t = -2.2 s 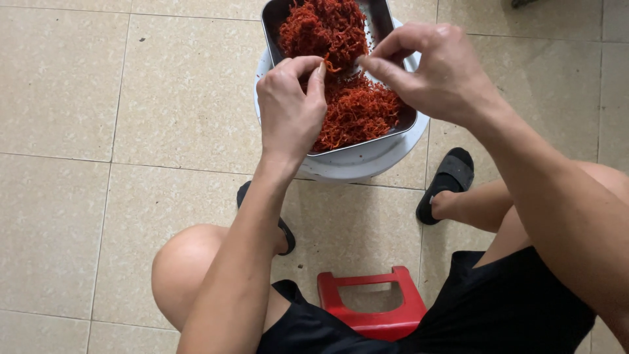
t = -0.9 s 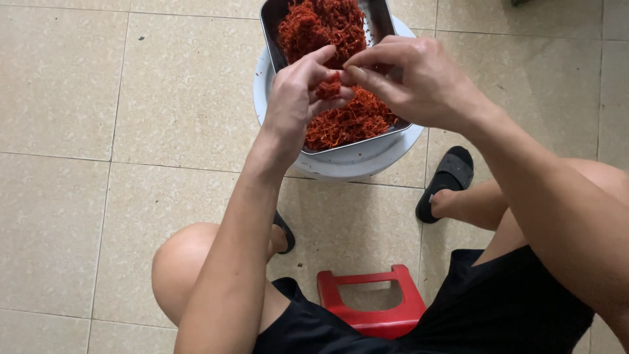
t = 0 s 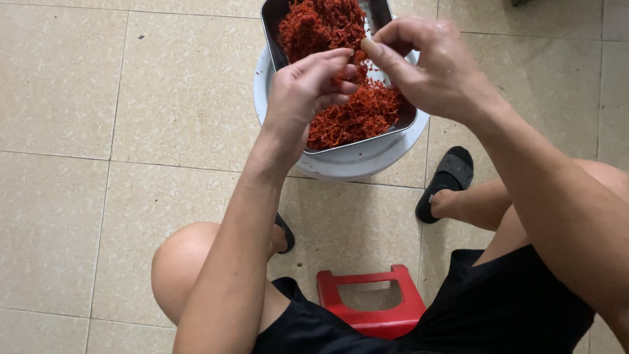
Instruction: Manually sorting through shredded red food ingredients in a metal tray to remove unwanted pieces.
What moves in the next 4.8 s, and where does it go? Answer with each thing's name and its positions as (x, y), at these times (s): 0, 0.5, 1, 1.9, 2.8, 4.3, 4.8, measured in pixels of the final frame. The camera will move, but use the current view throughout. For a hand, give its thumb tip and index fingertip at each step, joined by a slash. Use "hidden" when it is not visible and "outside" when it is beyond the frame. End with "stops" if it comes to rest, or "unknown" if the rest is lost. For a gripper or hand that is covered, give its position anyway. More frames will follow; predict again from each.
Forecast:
small clump of red shreds: (352, 63) (354, 66) (341, 71) (365, 73) (357, 79) (354, 78) (351, 80)
left hand: (336, 73)/(351, 54) (336, 69)/(346, 56) (340, 80)/(347, 82) (364, 90)/(366, 77) (354, 83)/(359, 80) (344, 82)/(348, 92) (344, 86)/(345, 92)
right hand: (369, 46)/(375, 55) (369, 46)/(373, 58) (377, 46)/(376, 54) (376, 43)/(374, 52) (365, 76)/(363, 69) (373, 86)/(368, 81) (374, 76)/(381, 77)

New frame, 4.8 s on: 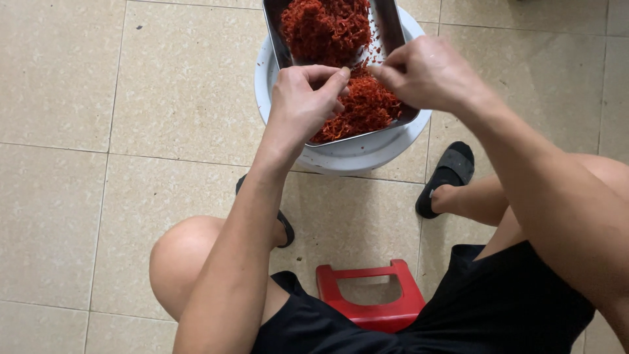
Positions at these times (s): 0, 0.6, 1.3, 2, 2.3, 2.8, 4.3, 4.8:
small clump of red shreds: (354, 72) (339, 88) (353, 73) (357, 57) (357, 57) (359, 53) (328, 70) (334, 67)
left hand: (346, 78)/(348, 85) (360, 97)/(359, 76) (344, 74)/(351, 49) (348, 63)/(355, 60) (352, 67)/(354, 58) (355, 66)/(355, 57) (312, 81)/(317, 74) (338, 93)/(337, 91)
right hand: (377, 69)/(383, 69) (367, 67)/(375, 70) (364, 69)/(362, 64) (369, 58)/(367, 54) (371, 57)/(370, 54) (372, 52)/(373, 48) (392, 30)/(388, 28) (390, 64)/(391, 55)

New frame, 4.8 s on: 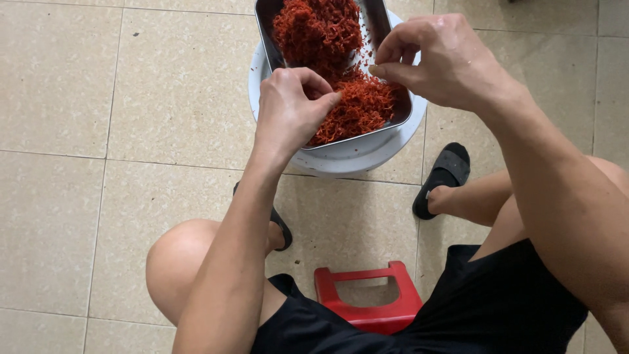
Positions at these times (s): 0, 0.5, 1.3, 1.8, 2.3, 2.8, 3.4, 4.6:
small clump of red shreds: (325, 72) (332, 69) (345, 62) (350, 62) (339, 65) (326, 61) (356, 71) (325, 55)
left hand: (330, 97)/(329, 95) (330, 72)/(333, 46) (338, 69)/(340, 53) (343, 64)/(356, 67) (335, 58)/(340, 66) (316, 56)/(322, 57) (350, 74)/(354, 64) (323, 61)/(330, 57)
right hand: (380, 67)/(381, 58) (349, 73)/(343, 60) (362, 53)/(359, 49) (358, 56)/(359, 54) (373, 34)/(377, 39) (379, 29)/(383, 35) (361, 56)/(364, 51) (365, 69)/(360, 61)

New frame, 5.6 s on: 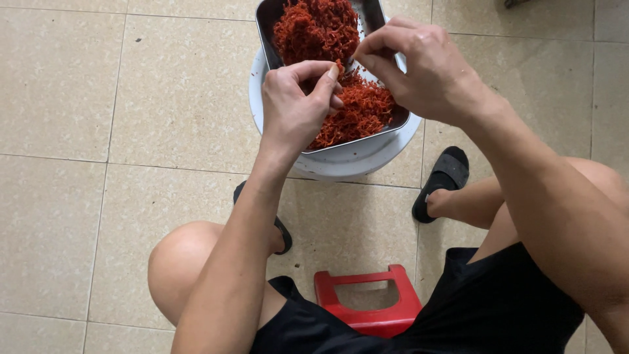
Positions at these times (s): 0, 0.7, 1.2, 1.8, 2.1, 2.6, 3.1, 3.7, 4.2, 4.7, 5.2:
small clump of red shreds: (339, 68) (314, 70) (328, 69) (345, 69) (348, 67) (340, 72) (348, 77) (342, 78) (348, 63) (346, 64) (344, 68)
left hand: (335, 76)/(339, 70) (309, 83)/(315, 77) (343, 94)/(338, 93) (328, 77)/(325, 42) (348, 73)/(351, 67) (336, 74)/(341, 70) (332, 89)/(346, 81) (335, 85)/(326, 43) (337, 77)/(337, 51) (337, 70)/(344, 65) (336, 72)/(345, 68)
right hand: (365, 61)/(360, 58) (373, 58)/(367, 51) (380, 82)/(377, 74) (357, 71)/(352, 64) (359, 67)/(355, 60) (376, 54)/(369, 48) (381, 76)/(362, 69) (356, 71)/(351, 65) (363, 64)/(361, 58) (370, 55)/(363, 48) (373, 54)/(368, 48)

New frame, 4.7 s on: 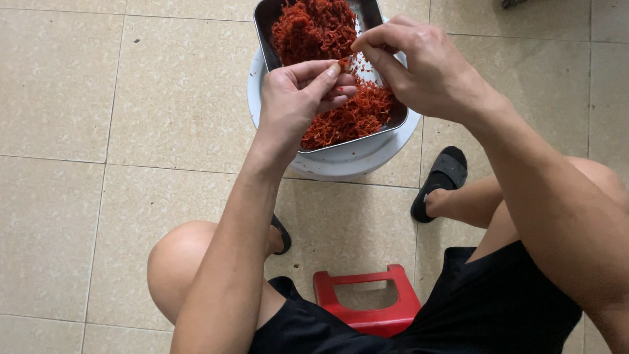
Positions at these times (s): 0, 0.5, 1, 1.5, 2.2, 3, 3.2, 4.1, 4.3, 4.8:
handful of red shreds: hidden hidden hidden hidden hidden hidden hidden hidden (305, 37) (324, 34)
left hand: (336, 70)/(343, 65) (336, 72)/(344, 68) (332, 74)/(345, 78) (315, 60)/(332, 44) (331, 99)/(332, 51) (300, 112)/(312, 118) (309, 107)/(315, 111) (305, 102)/(315, 89) (310, 95)/(313, 91) (274, 40)/(313, 47)
right hand: (369, 55)/(362, 48) (372, 54)/(367, 48) (369, 68)/(359, 64) (352, 90)/(344, 81) (382, 71)/(370, 61) (385, 96)/(369, 96) (390, 107)/(375, 96) (291, 52)/outside (300, 51)/(294, 14) (307, 55)/(306, 28)

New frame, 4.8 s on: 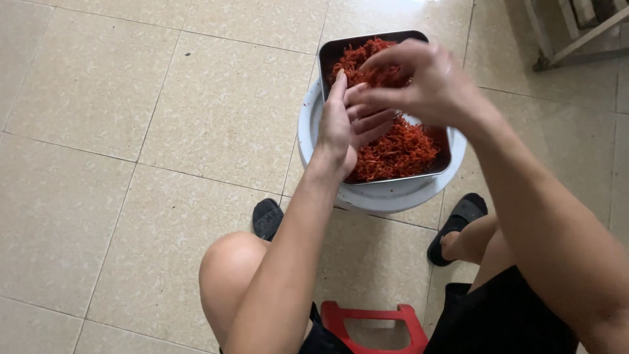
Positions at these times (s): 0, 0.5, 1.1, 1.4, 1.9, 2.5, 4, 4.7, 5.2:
handful of red shreds: (385, 79) (377, 122) (386, 122) (382, 121) (386, 124) (381, 126) (378, 125) (376, 131) (378, 122)
left hand: (337, 78)/(368, 87) (366, 87)/(396, 103) (381, 80)/(398, 106) (378, 88)/(391, 103) (389, 96)/(396, 105) (391, 96)/(399, 104) (388, 112)/(390, 106) (383, 103)/(394, 109) (390, 106)/(393, 100)
right hand: (367, 95)/(368, 71) (398, 116)/(398, 112) (410, 105)/(411, 112) (422, 101)/(421, 112) (406, 103)/(403, 103) (403, 113)/(405, 107) (427, 103)/(421, 96) (408, 122)/(402, 112) (410, 106)/(406, 103)

